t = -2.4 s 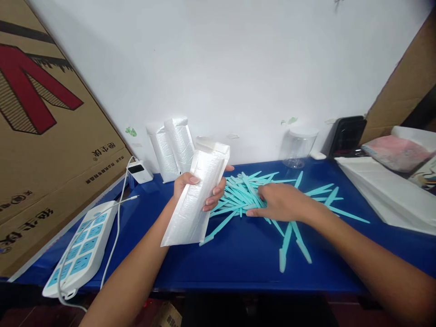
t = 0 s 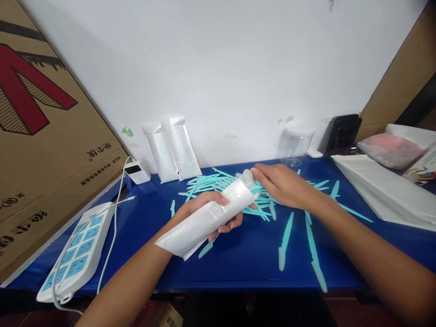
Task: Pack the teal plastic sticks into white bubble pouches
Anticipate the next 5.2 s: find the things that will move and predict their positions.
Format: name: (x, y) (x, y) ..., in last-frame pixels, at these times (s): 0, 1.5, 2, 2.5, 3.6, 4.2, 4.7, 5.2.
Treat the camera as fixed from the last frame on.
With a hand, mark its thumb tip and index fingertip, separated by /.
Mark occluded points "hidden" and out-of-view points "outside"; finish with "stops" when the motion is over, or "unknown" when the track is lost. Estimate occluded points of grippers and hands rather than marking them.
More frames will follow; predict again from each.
white bubble pouch: (208, 217) (172, 186) (174, 186) (192, 195) (203, 155) (233, 160) (217, 149) (234, 137)
bunch of teal plastic sticks: (255, 186) (188, 131) hidden hidden hidden hidden hidden hidden
left hand: (227, 202)/(255, 210) (163, 169)/(198, 149) (170, 164)/(202, 150) (186, 161)/(214, 150) (210, 162)/(209, 158) (230, 175)/(233, 173) (239, 184)/(233, 168) (228, 175)/(226, 171)
right hand: (252, 173)/(259, 184) (282, 153)/(274, 155) (266, 167)/(260, 167) (227, 206)/(227, 209) (245, 182)/(249, 187) (242, 171)/(241, 172) (238, 180)/(230, 179) (229, 161)/(233, 158)

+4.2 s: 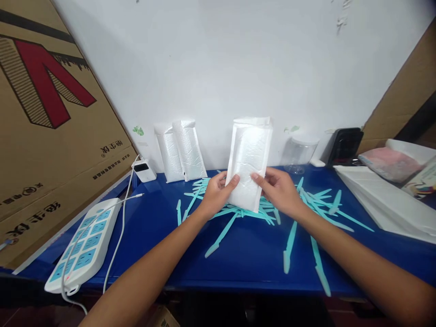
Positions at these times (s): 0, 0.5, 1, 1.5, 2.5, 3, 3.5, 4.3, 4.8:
white bubble pouch: hidden hidden hidden hidden hidden (393, 209) (314, 166) (231, 222) (231, 220)
left hand: (240, 178)/(241, 176) (249, 187)/(242, 171) (238, 178)/(235, 174) (215, 174)/(214, 170) (216, 176)/(215, 172) (219, 177)/(218, 172) (257, 204)/(255, 172) (249, 213)/(272, 239) (241, 210)/(276, 223)
right hand: (252, 175)/(250, 176) (249, 182)/(240, 181) (241, 164)/(243, 162) (225, 154)/(231, 157) (227, 159)/(231, 158) unknown

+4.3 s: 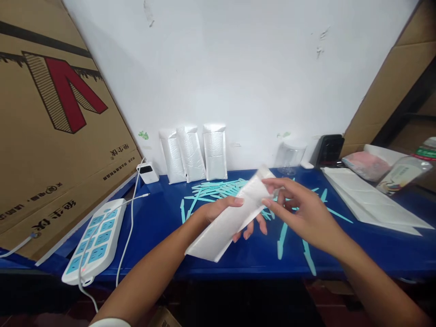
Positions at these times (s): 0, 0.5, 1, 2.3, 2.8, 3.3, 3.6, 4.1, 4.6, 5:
white bubble pouch: (232, 216) (232, 215) (223, 202) (196, 180) (197, 180) (196, 179) (202, 184) (205, 196) (211, 209) (217, 215)
bunch of teal plastic sticks: hidden hidden (290, 243) (228, 199) (220, 203) (228, 192) (252, 181) (256, 175) (260, 184) (263, 191)
left hand: (248, 203)/(266, 225) (242, 202)/(270, 214) (229, 182)/(256, 192) (195, 160)/(222, 164) (195, 162)/(222, 165) (195, 160)/(222, 164) (205, 168)/(229, 173) (215, 178)/(238, 190) (226, 194)/(250, 208) (234, 200)/(258, 218)
right hand: (267, 201)/(262, 189) (284, 192)/(276, 190) (300, 242)/(284, 230) (231, 209)/(235, 210) (220, 217)/(225, 211) (237, 203)/(237, 201) (255, 189)/(251, 184) (262, 182)/(258, 180) (258, 191)/(264, 191) (259, 200)/(260, 187)

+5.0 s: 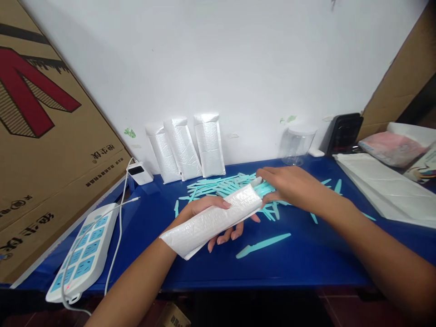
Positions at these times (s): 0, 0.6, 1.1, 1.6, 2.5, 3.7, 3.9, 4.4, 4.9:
white bubble pouch: (213, 219) (212, 223) (205, 206) (194, 190) (193, 194) (200, 207) (202, 213) (210, 223) (215, 215)
bunch of teal plastic sticks: (264, 189) (255, 187) (252, 167) hidden hidden hidden hidden hidden hidden
bunch of teal plastic sticks: hidden hidden hidden hidden (233, 189) (261, 169) (256, 177) (262, 193) (266, 179)
left hand: (228, 205)/(258, 222) (229, 206)/(260, 220) (207, 200)/(244, 199) (193, 179)/(223, 166) (193, 175)/(225, 165) (211, 186)/(243, 198) (215, 190)/(247, 206) (231, 204)/(259, 223) (229, 200)/(259, 209)
right hand: (260, 199)/(260, 183) (262, 197)/(240, 173) (275, 178)/(277, 146) (266, 228)/(257, 214) (227, 204)/(237, 194) (272, 183)/(275, 187) (269, 189)/(270, 193) (255, 181)/(270, 194) (297, 167)/(280, 157)

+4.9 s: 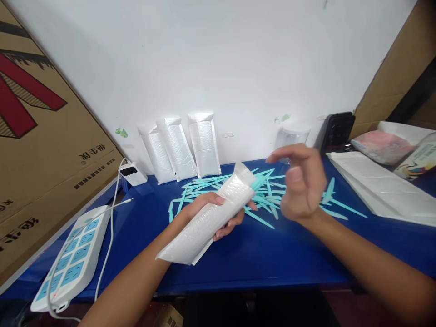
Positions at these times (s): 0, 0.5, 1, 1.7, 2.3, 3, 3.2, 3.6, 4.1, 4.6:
white bubble pouch: (208, 217) (191, 196) (202, 191) (185, 194) (192, 207) (206, 213) (211, 213) (216, 215) (215, 213) (207, 196)
bunch of teal plastic sticks: hidden hidden (242, 192) (238, 181) (268, 153) (261, 176) (264, 183) (264, 181) (264, 179) (230, 152)
left hand: (221, 201)/(253, 210) (191, 192)/(219, 167) (201, 189)/(229, 189) (195, 181)/(222, 182) (207, 181)/(231, 194) (217, 190)/(241, 212) (224, 197)/(245, 218) (231, 204)/(252, 223) (223, 196)/(250, 214) (197, 191)/(231, 186)
right hand: (289, 168)/(272, 157) (246, 175)/(249, 185) (232, 210)/(245, 197) (243, 185)/(250, 187) (282, 160)/(293, 169) (262, 180)/(266, 185) (257, 187)/(257, 185) (250, 177)/(251, 188) (281, 142)/(260, 161) (260, 154)/(252, 171)

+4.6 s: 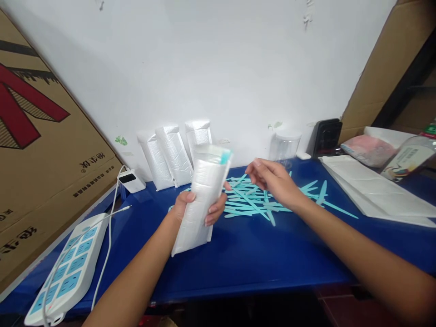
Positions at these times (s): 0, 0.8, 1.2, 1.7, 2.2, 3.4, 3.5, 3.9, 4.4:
white bubble pouch: (203, 200) (214, 210) (208, 189) (170, 152) (198, 142) (205, 150) stops
white bubble pouch: hidden hidden hidden hidden (348, 186) (356, 182) (358, 182) (200, 244) (171, 263)
left hand: (194, 196)/(227, 190) (212, 210)/(228, 197) (216, 178)/(214, 177) (220, 180)/(217, 173) (206, 176)/(206, 176) (222, 186)/(221, 186) (233, 196)/(233, 189) (233, 202)/(246, 209) (226, 220)/(249, 231)
right hand: (253, 159)/(247, 175) (225, 206)/(232, 197) (225, 207)/(238, 214) (228, 168)/(249, 177) (233, 151)/(234, 156) unknown

